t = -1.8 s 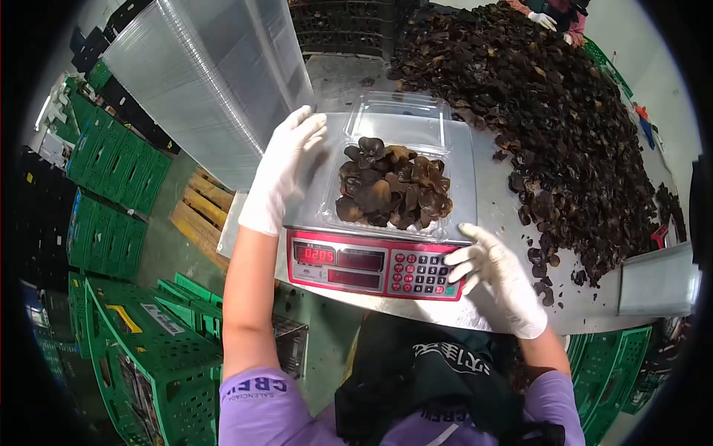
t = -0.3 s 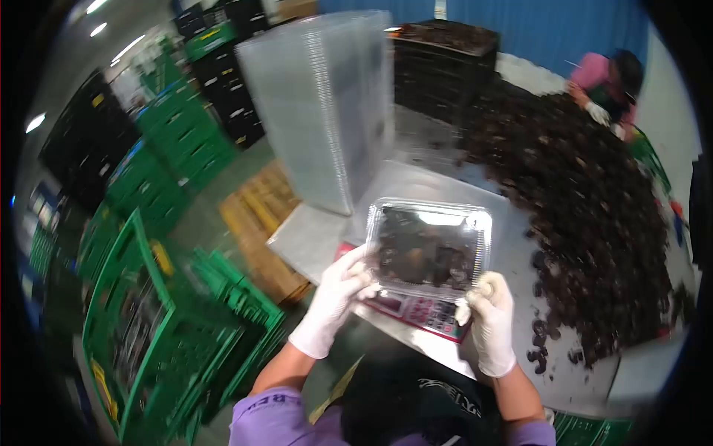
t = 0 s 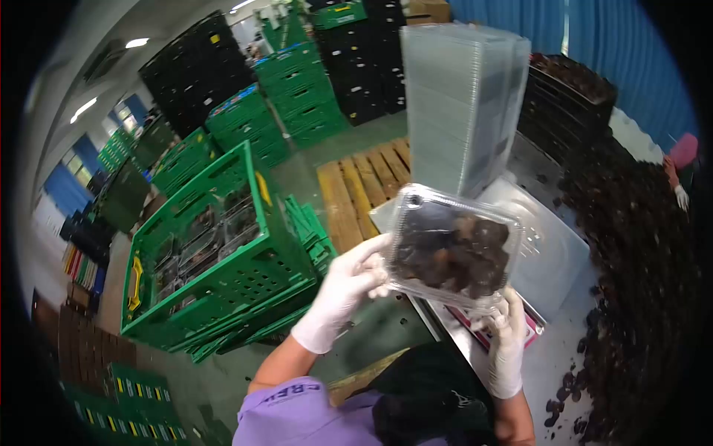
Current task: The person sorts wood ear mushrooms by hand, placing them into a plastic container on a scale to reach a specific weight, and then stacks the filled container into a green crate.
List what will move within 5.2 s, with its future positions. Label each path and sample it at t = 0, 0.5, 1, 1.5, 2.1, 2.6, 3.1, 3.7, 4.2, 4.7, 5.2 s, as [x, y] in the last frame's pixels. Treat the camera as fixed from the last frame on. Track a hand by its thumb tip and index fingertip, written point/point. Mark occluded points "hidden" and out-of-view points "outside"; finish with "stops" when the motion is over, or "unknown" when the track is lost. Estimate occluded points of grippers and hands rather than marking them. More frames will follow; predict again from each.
clear plastic clamshell container: [451, 248] [552, 270] [549, 252] [558, 259] [559, 257] [555, 255] [568, 253] stops
light brown wood ear mushroom piece: hidden hidden hidden hidden hidden hidden [529, 255] [546, 234] [544, 236] [543, 241] [546, 247]
left hand: [387, 273]/[390, 239] [505, 270]/[515, 246] [505, 256]/[512, 229] [502, 252]/[511, 238] [500, 249]/[509, 242] [498, 254]/[504, 243] [489, 243]/[491, 215] [536, 228]/[548, 223] [535, 239]/[553, 223] [537, 242]/[553, 229] [538, 249]/[553, 239]
right hand: [505, 314]/[500, 282] [528, 296]/[556, 266] [521, 267]/[532, 239] [501, 259]/[511, 246] [500, 265]/[503, 260] [502, 254]/[505, 249] [575, 205]/[575, 199] [567, 236]/[566, 232] [564, 238]/[562, 230] [558, 243]/[557, 241] [559, 247]/[558, 248]

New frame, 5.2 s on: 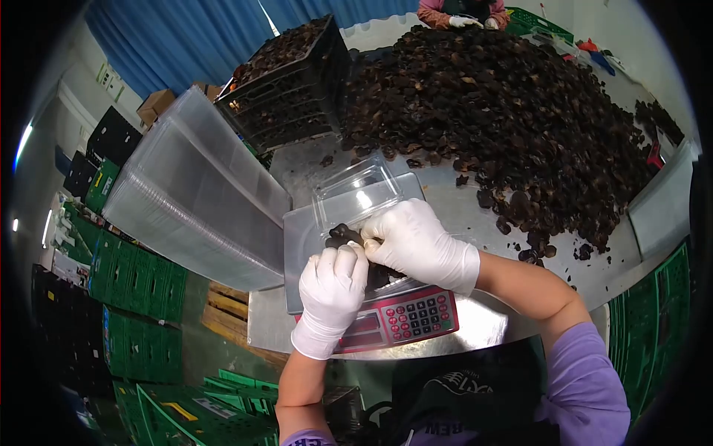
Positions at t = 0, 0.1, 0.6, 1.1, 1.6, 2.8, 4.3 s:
light brown wood ear mushroom piece: [363, 248] [364, 247] [346, 232] [361, 240] stops
left hand: [355, 264]/[355, 245] [355, 266]/[354, 246] [343, 247]/[338, 221] [306, 276]/[305, 246] [323, 295]/[323, 282] [291, 278]/[286, 260] [277, 287]/[274, 272]
right hand: [368, 244]/[370, 241] [370, 243]/[372, 241] [392, 348]/[409, 335] [449, 267]/[451, 228] [404, 301]/[403, 258] [448, 267]/[437, 252] [534, 232]/[532, 221]

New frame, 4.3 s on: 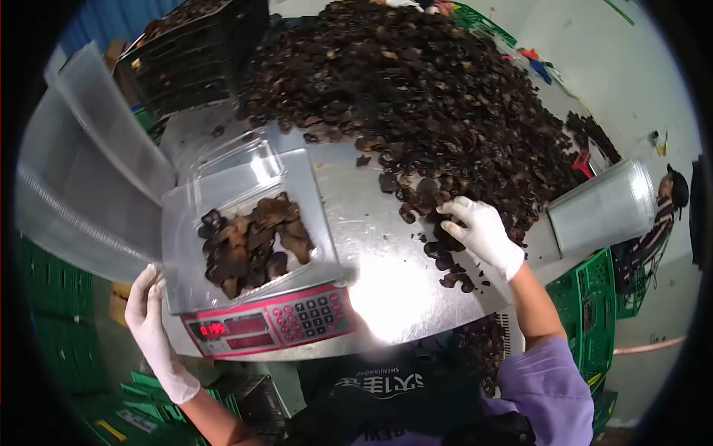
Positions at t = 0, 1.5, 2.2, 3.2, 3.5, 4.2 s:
clear plastic clamshell container: [254, 234] [254, 234] [254, 234] [250, 243] [257, 253] hidden
small dark wood ear mushroom piece: [442, 217] [265, 244] hidden hidden hidden hidden
left hand: [153, 286]/[150, 267] [173, 280]/[168, 264] [157, 274]/[153, 255] [217, 281]/[197, 266] [229, 323]/[211, 285] unknown
right hand: [446, 226]/[444, 212] [283, 242]/[267, 234] [370, 232]/[363, 222] [320, 254]/[317, 257] [332, 268]/[328, 261] [233, 436]/[214, 430]

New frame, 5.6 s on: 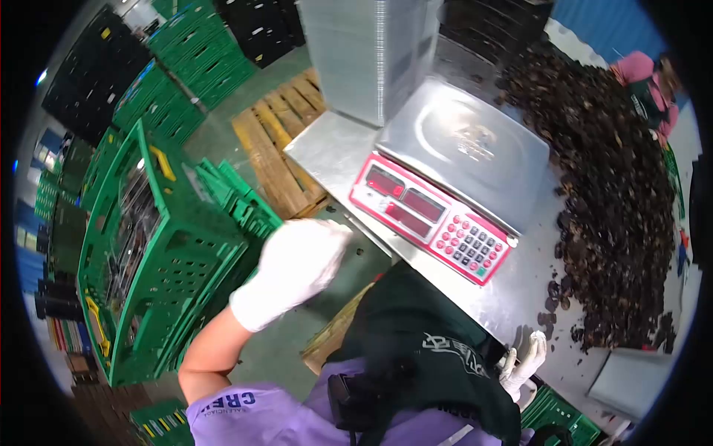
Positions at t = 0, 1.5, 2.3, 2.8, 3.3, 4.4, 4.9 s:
left hand: [327, 251]/[341, 237] [309, 139]/[292, 140] [309, 136]/[290, 146] [310, 136]/[290, 146] [429, 234]/[444, 223] outside outside
right hand: [516, 349]/[535, 335] [564, 386]/[552, 396] [566, 386]/[548, 398] [571, 383]/[556, 395] [539, 343]/[561, 339] [557, 343]/[568, 335] [615, 271]/[632, 264]

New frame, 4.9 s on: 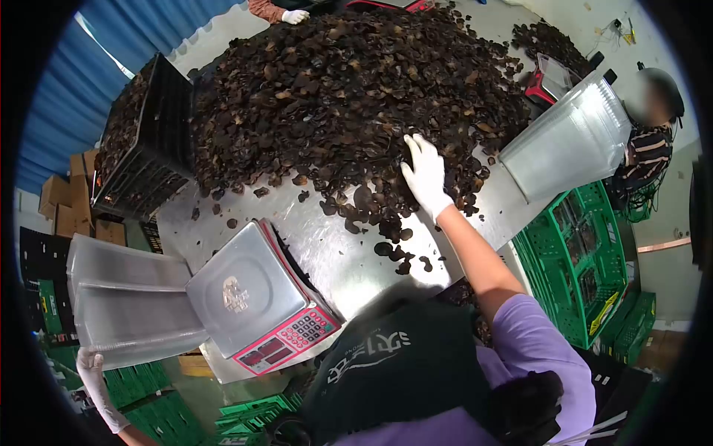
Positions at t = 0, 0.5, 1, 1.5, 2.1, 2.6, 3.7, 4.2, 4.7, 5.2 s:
clear plastic clamshell container: [89, 295] [89, 297] [238, 295] stops
brown wood ear mushroom piece: hidden hidden hidden hidden [359, 190] [435, 266] hidden hidden hidden hidden
handful of wood ear mushrooms: hidden hidden hidden hidden hidden hidden [346, 252] [329, 223] [327, 213] [353, 226]
left hand: [99, 358]/[92, 350] [127, 361]/[115, 350] [292, 328]/[258, 307] [366, 291]/[352, 263] [359, 277]/[347, 260] [356, 277]/[346, 261] [341, 247]/[338, 246] [333, 220]/[332, 219] [319, 210]/[317, 210] [351, 229]/[350, 220]
right hand: [403, 166]/[408, 139] [375, 245]/[363, 229] [378, 185]/[373, 172] [420, 239]/[414, 231] [369, 206]/[369, 200] [437, 264]/[433, 260] [429, 182]/[403, 188] [350, 200]/[350, 191] [372, 189]/[371, 189] [428, 244]/[425, 239]

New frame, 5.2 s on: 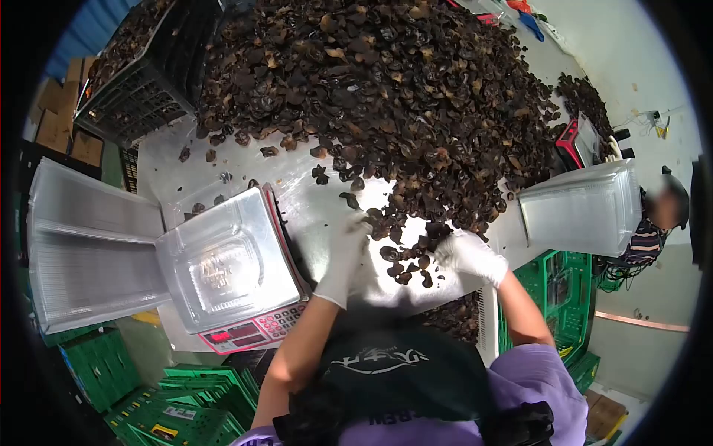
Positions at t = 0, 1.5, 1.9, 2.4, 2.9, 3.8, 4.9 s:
handful of wood ear mushrooms: [365, 221] [358, 158] [340, 127] [331, 139] [203, 297] [218, 290] [218, 290]
handful of wood ear mushrooms: hidden [424, 143] [410, 121] [437, 165] [209, 290] [226, 297] [226, 297]
left hand: [367, 226]/[366, 215] [370, 156]/[373, 156] [351, 116]/[348, 113] [337, 128]/[337, 133] [190, 286]/[200, 291] [381, 259]/[384, 234] [374, 247]/[372, 222]
right hand: [440, 264]/[438, 258] [422, 124]/[416, 129] [404, 116]/[410, 115] [441, 147]/[435, 143] [221, 305]/[215, 286] [455, 280]/[472, 262] [463, 258]/[469, 242]

